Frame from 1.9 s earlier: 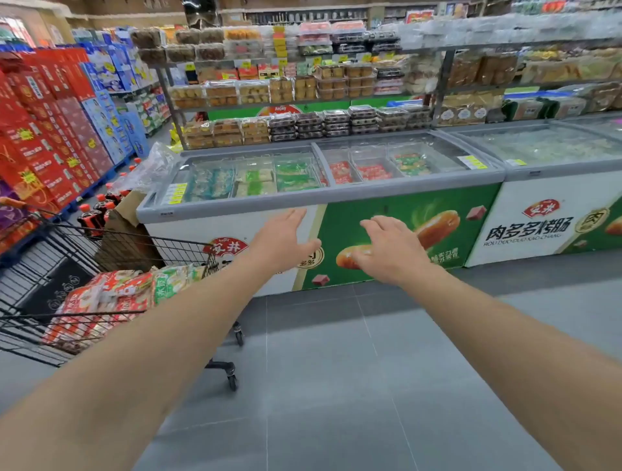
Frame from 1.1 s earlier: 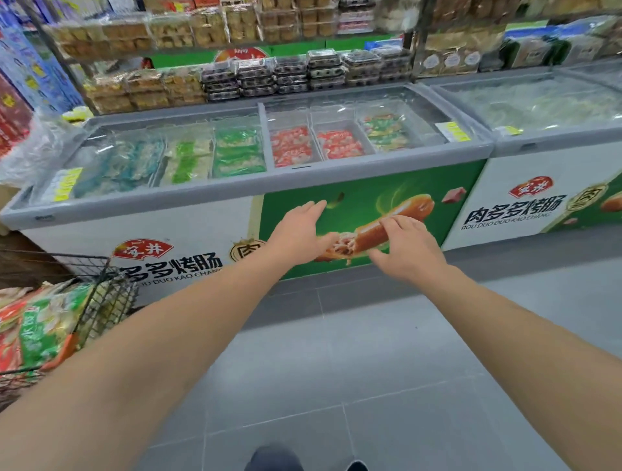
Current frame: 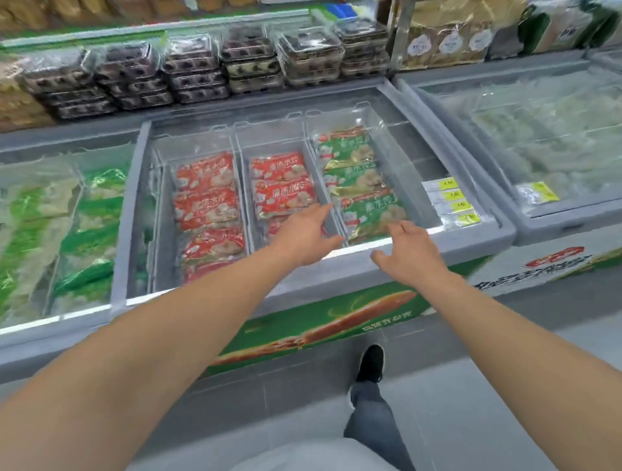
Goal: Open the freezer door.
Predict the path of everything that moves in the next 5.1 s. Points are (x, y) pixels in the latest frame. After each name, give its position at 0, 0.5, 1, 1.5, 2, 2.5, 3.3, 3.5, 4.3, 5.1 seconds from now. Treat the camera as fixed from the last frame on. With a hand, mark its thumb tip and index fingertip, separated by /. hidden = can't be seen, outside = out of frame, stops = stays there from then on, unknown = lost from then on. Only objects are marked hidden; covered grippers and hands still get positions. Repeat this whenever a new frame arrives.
sliding glass freezer door: (301, 186) (301, 186) (301, 186) (321, 178) (313, 175) (251, 185) (202, 199) (186, 196) (74, 204) outside
left hand: (342, 237)/(329, 202) (403, 183)/(390, 163) (450, 167)/(448, 148) (456, 167)/(464, 159) (440, 171)/(450, 164) (378, 185)/(389, 176) (315, 197)/(327, 187) (298, 199)/(314, 189) (215, 217)/(231, 208) (134, 232)/(153, 223)
right hand: (373, 250)/(387, 223) (430, 190)/(436, 177) (475, 187)/(470, 178) (479, 188)/(471, 178) (466, 192)/(459, 180) (397, 210)/(390, 195) (328, 221)/(324, 212) (315, 224)/(315, 213) (230, 245)/(231, 232) (146, 263)/(153, 249)

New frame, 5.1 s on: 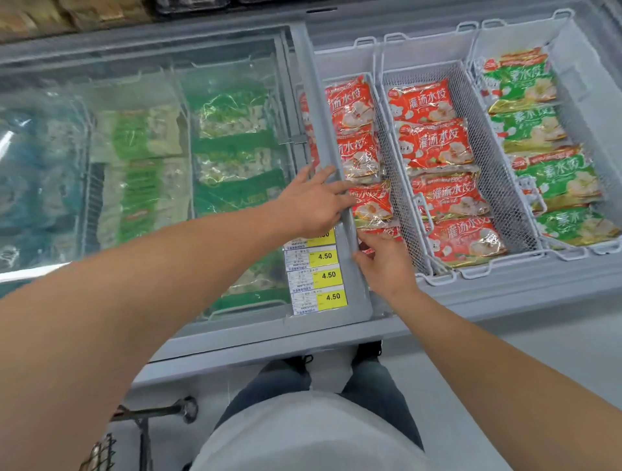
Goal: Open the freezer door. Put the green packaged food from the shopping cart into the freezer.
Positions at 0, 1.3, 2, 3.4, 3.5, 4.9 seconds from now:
sliding glass freezer door: (151, 199) (139, 235) (139, 235) hidden hidden hidden
black wire shopping cart: (121, 442) (121, 442) (121, 442) outside outside outside
left hand: (344, 213)/(357, 198) (86, 390)/(40, 365) outside outside outside outside
right hand: (355, 251)/(354, 231) (167, 356)/(147, 320) outside outside outside outside

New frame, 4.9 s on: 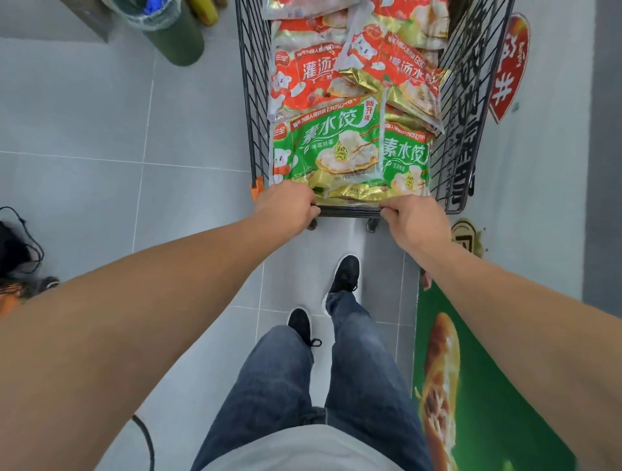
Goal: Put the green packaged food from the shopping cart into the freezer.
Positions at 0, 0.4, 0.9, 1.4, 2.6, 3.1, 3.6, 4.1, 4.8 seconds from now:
black wire shopping cart: (364, 73) (355, 156) (349, 271) (345, 376) outside outside stops
green dumpling packet: (328, 146) (328, 146) (328, 146) (328, 146) (328, 146) outside outside outside outside
left hand: (314, 202)/(307, 207) (302, 275)/(299, 275) (298, 389)/(292, 379) outside outside outside outside outside outside
right hand: (385, 205)/(379, 201) (378, 285)/(372, 281) (371, 404)/(365, 397) outside outside outside outside outside outside

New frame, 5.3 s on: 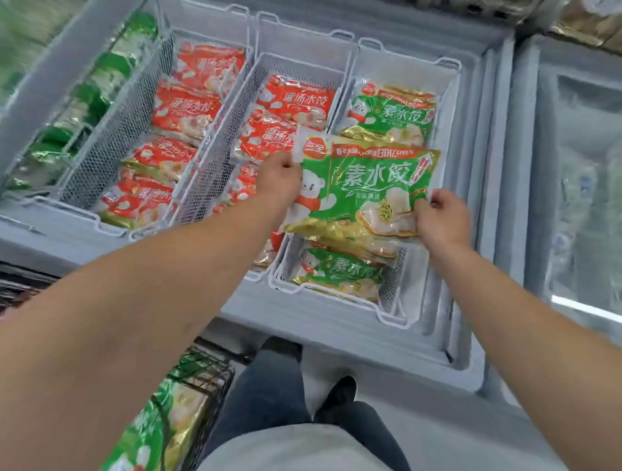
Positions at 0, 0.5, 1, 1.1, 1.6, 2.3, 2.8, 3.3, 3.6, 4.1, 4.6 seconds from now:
green dumpling packet: (362, 189) (354, 204) (346, 250) (345, 249) (346, 257) stops
green dumpling packet: (179, 385) (179, 385) (179, 385) (179, 385) (179, 385) (179, 385) (179, 385) (179, 385) (179, 385) (164, 408) (154, 410)
left hand: (291, 170)/(294, 174) (311, 191)/(312, 195) (304, 235)/(300, 238) (313, 226)/(310, 223) (315, 265)/(335, 224) (260, 265)/(241, 235) (77, 443)/(50, 418) outside outside outside outside
right hand: (420, 202)/(415, 207) (400, 227)/(395, 227) (378, 273)/(391, 274) (375, 265)/(393, 251) (357, 287)/(380, 237) (312, 270)/(316, 237) (134, 392)/(126, 358) (98, 467)/(95, 431) (122, 437)/(120, 405) (133, 414)/(138, 386) (130, 398)/(122, 412)

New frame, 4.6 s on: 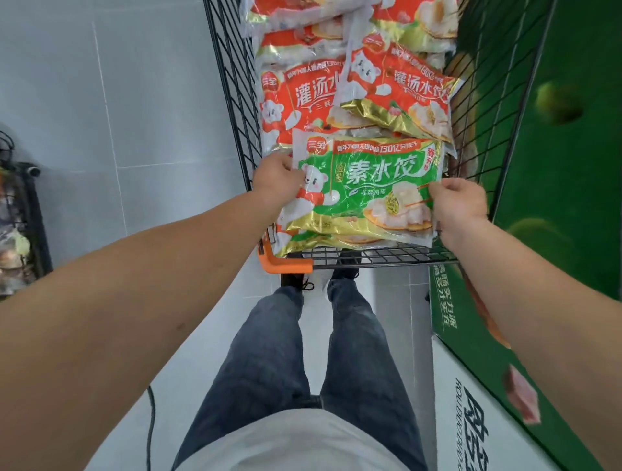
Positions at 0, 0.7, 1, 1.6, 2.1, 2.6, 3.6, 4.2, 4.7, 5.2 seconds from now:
green dumpling packet: (363, 189) (543, 228) outside outside outside outside outside outside stops
left hand: (299, 175)/(299, 182) (520, 192)/(514, 196) outside outside outside outside outside outside (403, 186)/(384, 151) (309, 187)/(300, 163)
right hand: (434, 186)/(431, 191) outside outside outside outside outside outside outside (497, 223)/(504, 190) (392, 209)/(406, 188)

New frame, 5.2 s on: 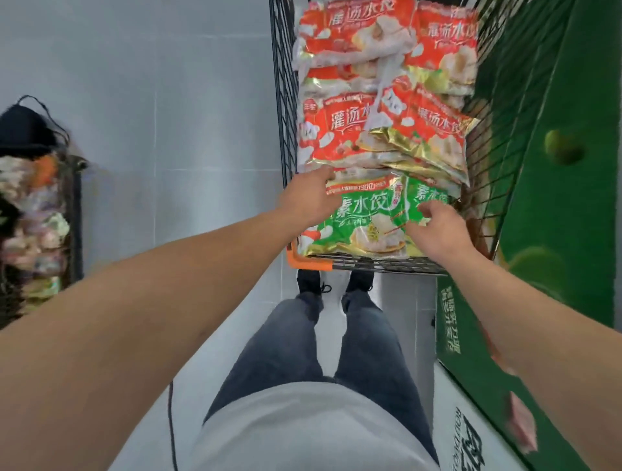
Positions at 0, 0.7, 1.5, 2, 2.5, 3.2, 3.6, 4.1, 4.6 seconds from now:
green dumpling packet: (358, 216) (384, 215) (399, 210) (496, 244) outside outside outside outside outside
left hand: (338, 196)/(330, 176) (340, 209)/(330, 196) (332, 190)/(336, 196) (431, 178)/(434, 183) outside outside outside outside outside
right hand: (408, 223)/(421, 207) (440, 206)/(437, 211) (461, 216)/(458, 213) (578, 310)/(578, 308) outside outside outside outside outside

